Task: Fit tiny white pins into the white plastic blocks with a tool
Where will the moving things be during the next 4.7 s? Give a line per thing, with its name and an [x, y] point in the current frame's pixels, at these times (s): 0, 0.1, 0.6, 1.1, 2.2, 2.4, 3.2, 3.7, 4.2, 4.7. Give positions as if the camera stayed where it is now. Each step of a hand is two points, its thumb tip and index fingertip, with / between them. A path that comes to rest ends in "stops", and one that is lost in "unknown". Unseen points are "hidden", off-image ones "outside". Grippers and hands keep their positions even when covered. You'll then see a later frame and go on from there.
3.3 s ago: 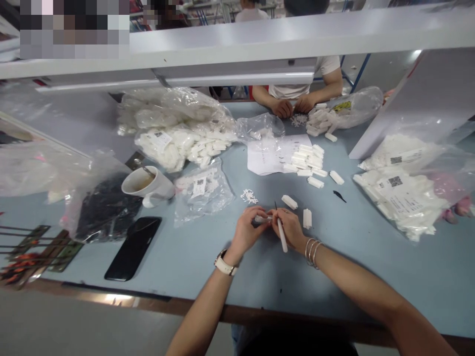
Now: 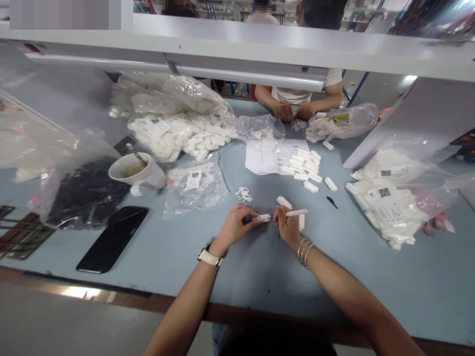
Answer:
white-handled pick tool: [295, 213] [294, 212] [285, 217] [291, 216] [281, 217] [284, 217] [288, 211] [289, 211] [284, 209] [283, 209]
right hand: [278, 206]/[276, 221] [277, 207]/[275, 221] [271, 209]/[271, 222] [274, 209]/[273, 222] [267, 209]/[270, 221] [268, 211]/[270, 222] [279, 213]/[274, 217] [279, 213]/[274, 217] [274, 211]/[271, 214] [273, 212]/[270, 215]

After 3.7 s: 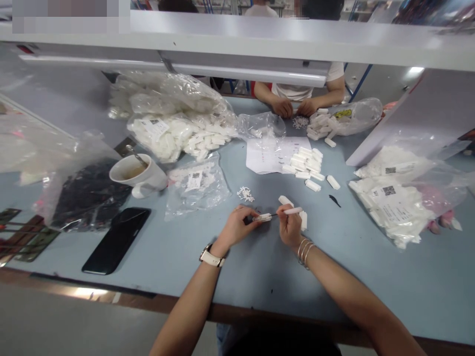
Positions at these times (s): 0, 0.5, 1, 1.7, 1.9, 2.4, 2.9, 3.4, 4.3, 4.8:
white-handled pick tool: [291, 211] [286, 209] [285, 209] [287, 208] [288, 208] [278, 209] [288, 209] stops
right hand: [281, 213]/[276, 217] [276, 211]/[273, 214] [275, 212]/[272, 215] [275, 211]/[272, 214] [275, 210]/[272, 213] [268, 212]/[266, 214] [277, 211]/[272, 215] stops

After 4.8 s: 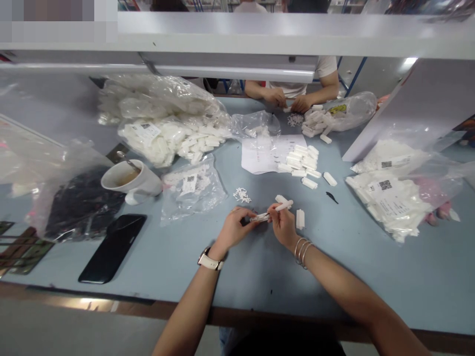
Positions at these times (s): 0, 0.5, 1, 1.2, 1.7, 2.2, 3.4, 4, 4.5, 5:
white-handled pick tool: [282, 207] [277, 208] [283, 207] [283, 208] [278, 207] [283, 208] [285, 207] [278, 210] [271, 202] [283, 200]

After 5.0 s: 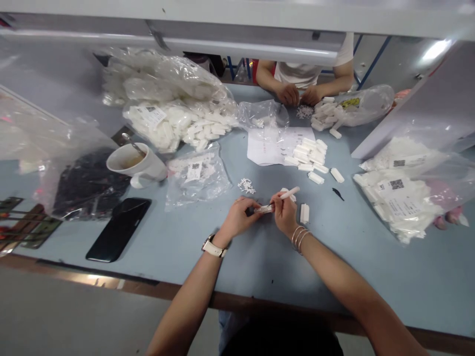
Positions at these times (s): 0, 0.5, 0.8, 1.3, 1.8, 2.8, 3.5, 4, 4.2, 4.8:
white-handled pick tool: [288, 194] [283, 194] [278, 198] [286, 194] [284, 194] [285, 193] [276, 198] [287, 196] [282, 196] [277, 196]
right hand: [275, 196]/[272, 202] [271, 198]/[268, 201] [267, 201]/[265, 203] [274, 198]/[270, 204] [272, 198]/[269, 203] [272, 197]/[269, 203] [265, 202]/[263, 204] [274, 199]/[269, 204] [268, 201]/[266, 205] [265, 200]/[263, 204]

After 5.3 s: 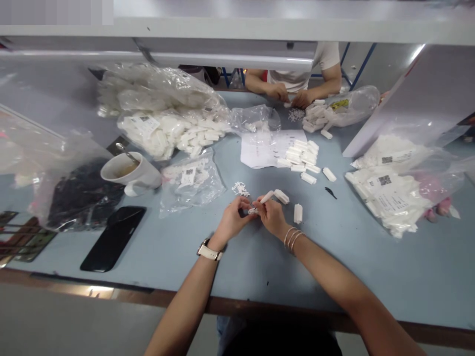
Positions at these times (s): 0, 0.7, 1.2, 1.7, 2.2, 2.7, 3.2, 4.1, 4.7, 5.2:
white-handled pick tool: [266, 198] [273, 196] [272, 196] [268, 196] [271, 195] [275, 194] [273, 195] [267, 197] [273, 197] [273, 194]

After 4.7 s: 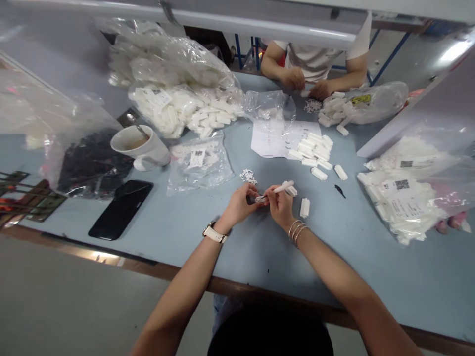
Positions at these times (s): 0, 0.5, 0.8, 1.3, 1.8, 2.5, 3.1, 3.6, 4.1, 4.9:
white-handled pick tool: [282, 188] [282, 185] [278, 186] [283, 186] [281, 186] [280, 187] [294, 183] [288, 191] [280, 198] hidden
right hand: [267, 190]/[265, 194] [268, 189]/[266, 192] [266, 189]/[264, 192] [269, 188]/[265, 192] [268, 189]/[264, 194] [267, 189]/[263, 194] [279, 184]/[271, 191] [278, 186]/[271, 184] [270, 188]/[270, 186] unknown

